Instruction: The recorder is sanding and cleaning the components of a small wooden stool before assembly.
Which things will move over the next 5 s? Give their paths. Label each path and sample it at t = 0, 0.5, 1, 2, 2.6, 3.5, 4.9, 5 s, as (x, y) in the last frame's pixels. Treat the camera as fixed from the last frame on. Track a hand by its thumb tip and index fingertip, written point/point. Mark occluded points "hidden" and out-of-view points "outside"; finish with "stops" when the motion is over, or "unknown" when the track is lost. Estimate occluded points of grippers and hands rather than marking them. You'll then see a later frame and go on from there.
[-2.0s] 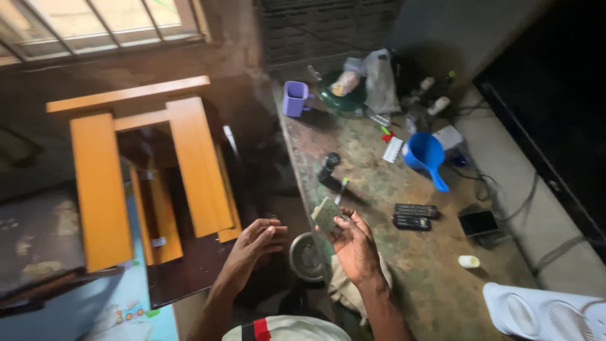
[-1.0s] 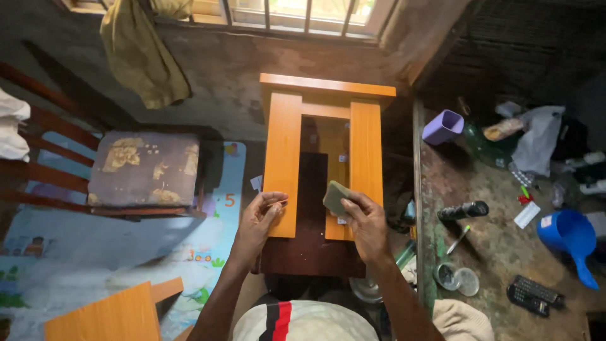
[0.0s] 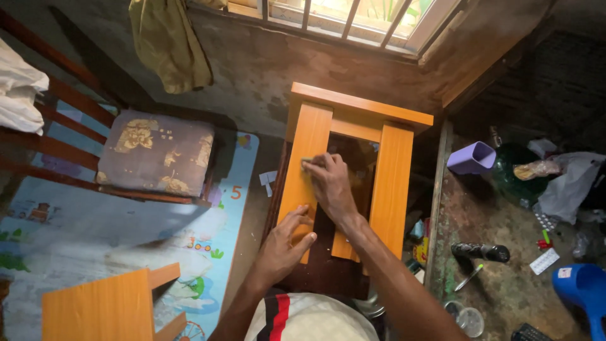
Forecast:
small green sanding sponge: (309, 163) (312, 151) (309, 157) (310, 142) (319, 126) (313, 117) (303, 125) (302, 117)
left hand: (314, 236)/(310, 224) (308, 234)/(307, 222) (308, 234)/(307, 223) (309, 230)/(307, 198) (312, 219)/(308, 183) (312, 220)/(307, 185) (279, 188)/(284, 174) (277, 187)/(284, 173)
right hand: (310, 175)/(303, 166) (312, 167)/(303, 157) (325, 178)/(308, 157) (322, 165)/(308, 143) (321, 145)/(312, 125) (326, 136)/(307, 119) (316, 148)/(301, 126) (311, 145)/(298, 120)

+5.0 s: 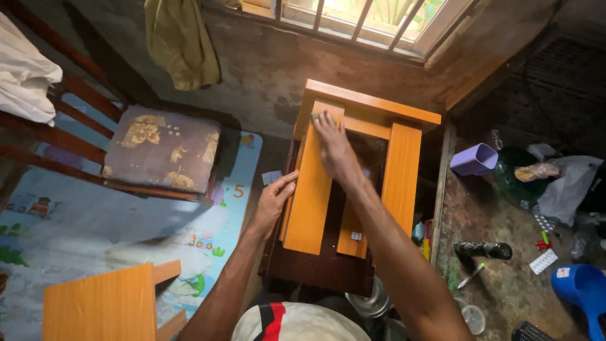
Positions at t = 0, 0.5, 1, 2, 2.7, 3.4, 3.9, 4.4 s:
small green sanding sponge: (317, 117) (302, 200) (320, 136) (413, 156) (396, 226) (400, 239) (415, 123) (414, 124)
left hand: (293, 185)/(299, 172) (287, 178)/(300, 173) (298, 203)/(300, 171) (386, 220)/(377, 192) (374, 183)/(390, 185) (370, 184)/(387, 185) (376, 190)/(384, 186) (376, 189)/(382, 186)
right hand: (325, 144)/(313, 120) (317, 222)/(303, 201) (334, 158)/(322, 136) (415, 163)/(417, 155) (404, 251)/(397, 227) (399, 277)/(401, 243) (386, 137)/(409, 122) (389, 142)/(410, 126)

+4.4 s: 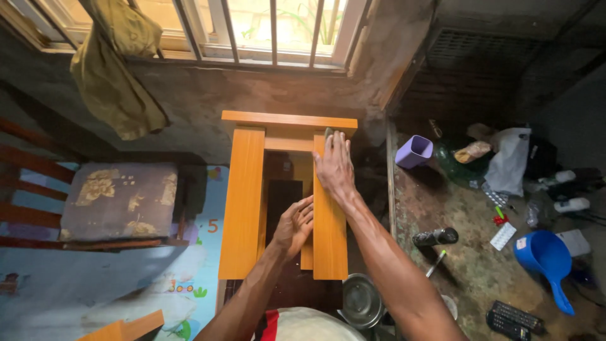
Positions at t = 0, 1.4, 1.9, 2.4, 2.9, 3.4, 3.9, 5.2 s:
small green sanding sponge: (329, 134) (341, 177) (316, 224) (329, 211) (325, 262) (326, 172) (333, 113) (235, 107)
left hand: (301, 200)/(314, 196) (322, 239)/(329, 240) (308, 229)/(323, 231) (313, 225)/(323, 231) (309, 224)/(318, 232) (308, 221)/(310, 216) (268, 182)/(253, 154) (263, 183)/(256, 157)
right hand: (310, 154)/(328, 136) (343, 180)/(341, 176) (326, 238)/(318, 226) (332, 216)/(332, 215) (325, 271)/(327, 267) (330, 177)/(328, 174) (336, 119)/(336, 118) (240, 123)/(236, 113)

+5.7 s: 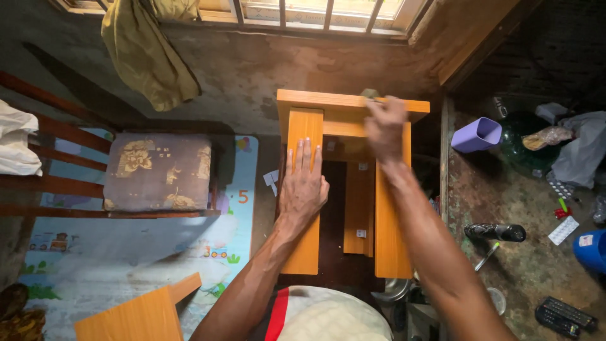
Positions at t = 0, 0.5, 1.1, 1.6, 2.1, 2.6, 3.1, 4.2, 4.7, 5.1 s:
small green sanding sponge: (370, 95) (366, 93) (334, 111) (333, 115) (336, 120) (335, 135) (346, 169) (408, 108) (343, 104) (290, 101)
left hand: (322, 179)/(315, 146) (323, 179)/(317, 147) (326, 179)/(319, 147) (324, 179)/(318, 146) (327, 180)/(320, 147) (336, 174)/(320, 147) (351, 177)/(345, 150) (401, 120)/(404, 101) (377, 111)/(374, 110) (285, 105)/(288, 95)
right hand: (373, 119)/(368, 100) (365, 108)/(360, 99) (345, 129)/(330, 110) (335, 129)/(331, 119) (340, 132)/(335, 125) (339, 144)/(336, 134) (358, 177)/(356, 163) (379, 199)/(392, 171) stops

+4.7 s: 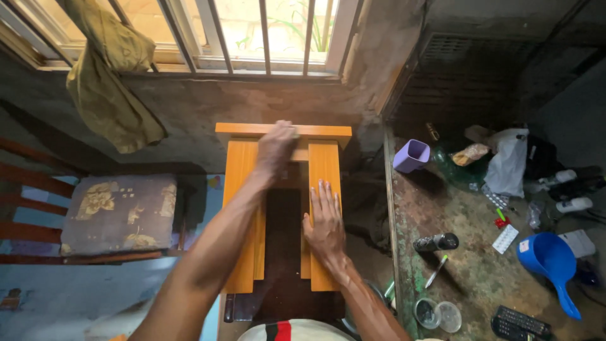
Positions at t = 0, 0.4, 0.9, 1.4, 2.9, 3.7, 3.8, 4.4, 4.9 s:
small orange wooden stool: (283, 199) (283, 199) (283, 199) (283, 199) (283, 199) (279, 194) (280, 193) (283, 194) (283, 181)
small green sanding sponge: (268, 134) (221, 134) (268, 148) (319, 163) (438, 320) hidden hidden hidden hidden
left hand: (295, 137)/(293, 136) (216, 138)/(219, 129) (332, 137)/(331, 127) (311, 162)/(314, 155) (412, 324)/(411, 319) (230, 176)/(214, 173) (235, 164)/(241, 172) (243, 154)/(245, 168) (234, 198)/(224, 181)
right hand: (307, 215)/(315, 186) (306, 216)/(314, 188) (311, 218)/(318, 189) (322, 208)/(327, 188) (435, 327)/(441, 327) (337, 173)/(340, 174) (334, 161)/(326, 169) (330, 154)/(319, 174) (341, 193)/(347, 182)

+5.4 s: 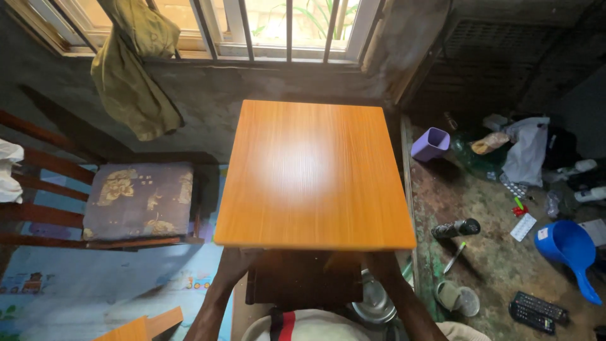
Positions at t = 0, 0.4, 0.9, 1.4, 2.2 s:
left hand: (265, 245)/(262, 236) (266, 246)/(266, 237) (244, 250)/(239, 219) (289, 204)/(280, 170) (287, 202)/(280, 179)
right hand: (363, 242)/(364, 231) (360, 251)/(360, 240) (374, 257)/(375, 245) (333, 212)/(348, 177) (344, 205)/(346, 188)

